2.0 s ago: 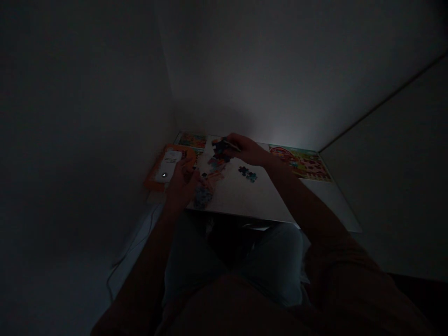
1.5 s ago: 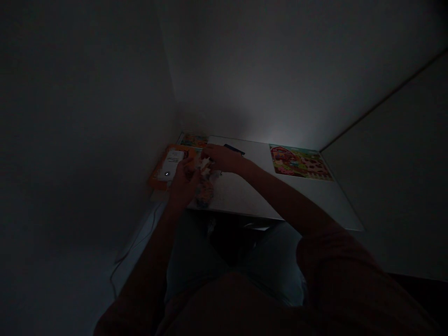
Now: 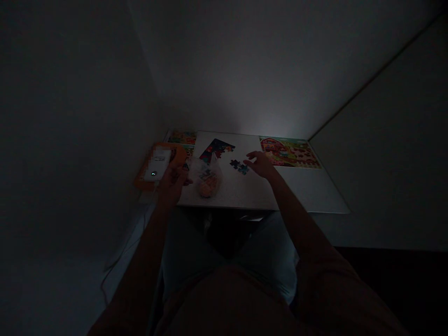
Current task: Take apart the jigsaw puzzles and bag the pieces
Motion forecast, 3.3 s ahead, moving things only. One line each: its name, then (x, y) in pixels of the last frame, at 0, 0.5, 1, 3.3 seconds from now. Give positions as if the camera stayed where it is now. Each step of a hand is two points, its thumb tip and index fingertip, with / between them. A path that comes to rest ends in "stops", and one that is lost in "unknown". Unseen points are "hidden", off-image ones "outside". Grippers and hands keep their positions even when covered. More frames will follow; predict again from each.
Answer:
dark jigsaw puzzle section: (216, 150) (216, 150) (216, 150) (237, 164)
left hand: (189, 170)/(184, 165) (197, 182)/(192, 176) unknown
right hand: (243, 162)/(245, 157) (239, 167)/(243, 162) (232, 172)/(235, 164) (243, 147)/(246, 143)

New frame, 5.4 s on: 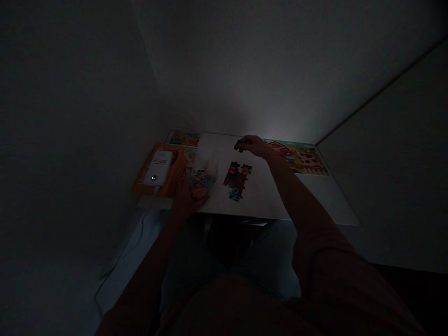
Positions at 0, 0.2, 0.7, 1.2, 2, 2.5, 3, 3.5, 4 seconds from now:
dark jigsaw puzzle section: (237, 177) (237, 177) (237, 177) (234, 180) (233, 184) (232, 181) (240, 166) (211, 144) hidden
dark puzzle corner chunk: (240, 146) (224, 136) hidden hidden hidden hidden hidden hidden hidden
right hand: (236, 146)/(238, 146) (221, 136)/(221, 135) (236, 164)/(241, 158) (231, 169)/(237, 161) (232, 180)/(237, 169) (231, 190)/(234, 173) (240, 160)/(243, 158) (208, 132)/(212, 123) (226, 156)/(229, 151)

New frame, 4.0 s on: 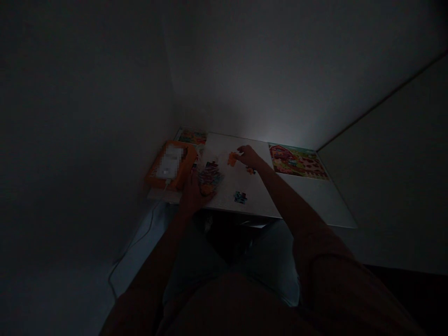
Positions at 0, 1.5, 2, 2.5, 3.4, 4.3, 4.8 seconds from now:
clear plastic bag full of puzzle pieces: (210, 175) (211, 174) (210, 176) (211, 173) (211, 173) (208, 173) (201, 164)
left hand: (214, 192)/(198, 168) (214, 192)/(198, 168) (215, 192)/(197, 169) (215, 192)/(197, 169) (216, 192)/(197, 169) (214, 191)/(197, 168) (206, 183)/(192, 165)
right hand: (232, 156)/(236, 151) (233, 164)/(238, 158) (218, 144)/(221, 139) unknown

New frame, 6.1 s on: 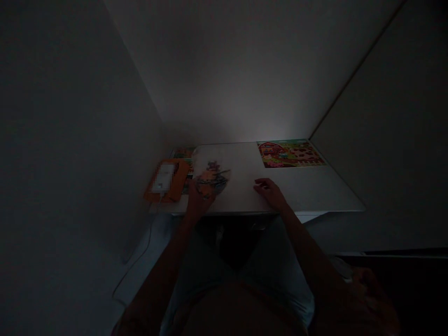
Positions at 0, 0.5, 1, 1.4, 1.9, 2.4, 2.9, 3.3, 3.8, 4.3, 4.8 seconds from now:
clear plastic bag full of puzzle pieces: (214, 177) (227, 183) (240, 173) (203, 153) (182, 152) stops
colorful farm jigsaw puzzle: (290, 154) (290, 154) (290, 154) (290, 154) (290, 154) (290, 154) (290, 154) (290, 154) (287, 153) (284, 166) (278, 177)
right hand: (253, 187)/(254, 182) (229, 164)/(229, 167) (231, 154)/(233, 157) (195, 130)/(200, 133) (172, 136)/(179, 133) (180, 124)/(186, 128) (229, 163)/(224, 157) (274, 179)/(275, 170) (263, 174)/(268, 164) (259, 193)/(261, 181) (256, 207)/(257, 194)

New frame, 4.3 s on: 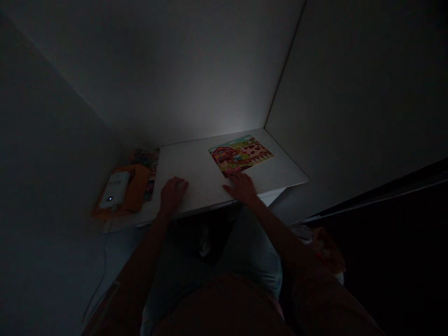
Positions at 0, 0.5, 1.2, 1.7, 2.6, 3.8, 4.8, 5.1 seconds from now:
colorful farm jigsaw puzzle: (241, 156) (235, 167) (219, 175) stops
nearly empty clear plastic bag: hidden hidden (210, 171) (183, 185) (186, 185) (186, 190) stops
left hand: (184, 183)/(184, 182) (185, 185)/(185, 186) (187, 197)/(187, 198) (191, 195)/(184, 187) (196, 193)/(188, 189) (182, 188)/(178, 195) (181, 185)/(178, 192) (182, 183)/(178, 192)
right hand: (224, 185)/(225, 174) (222, 200)/(222, 187) (204, 182)/(210, 175) (188, 207)/(187, 195) (222, 206)/(219, 195) (224, 170)/(229, 174) (239, 196)/(237, 191) (239, 184)/(238, 182)

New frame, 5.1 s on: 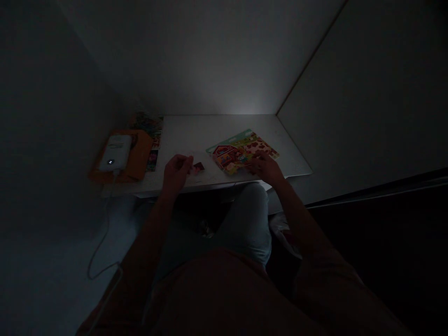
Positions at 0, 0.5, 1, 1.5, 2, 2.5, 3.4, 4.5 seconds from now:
teal-backed bunch of puzzle pieces: (244, 164) (234, 159) (228, 158) (226, 156) (227, 157) (226, 157) (226, 143) hidden
left hand: (194, 156)/(188, 164) (193, 152)/(187, 160) (191, 152)/(184, 161) (190, 153)/(184, 161) (190, 152)/(184, 161) (189, 152)/(184, 161) (190, 144)/(186, 152) (189, 153)/(185, 158)
right hand: (247, 166)/(245, 165) (244, 138)/(246, 139) (227, 159)/(235, 154) (226, 157)/(230, 147) (224, 160)/(226, 153) (223, 165)/(225, 153) (223, 148)/(224, 133) (247, 181)/(246, 174)

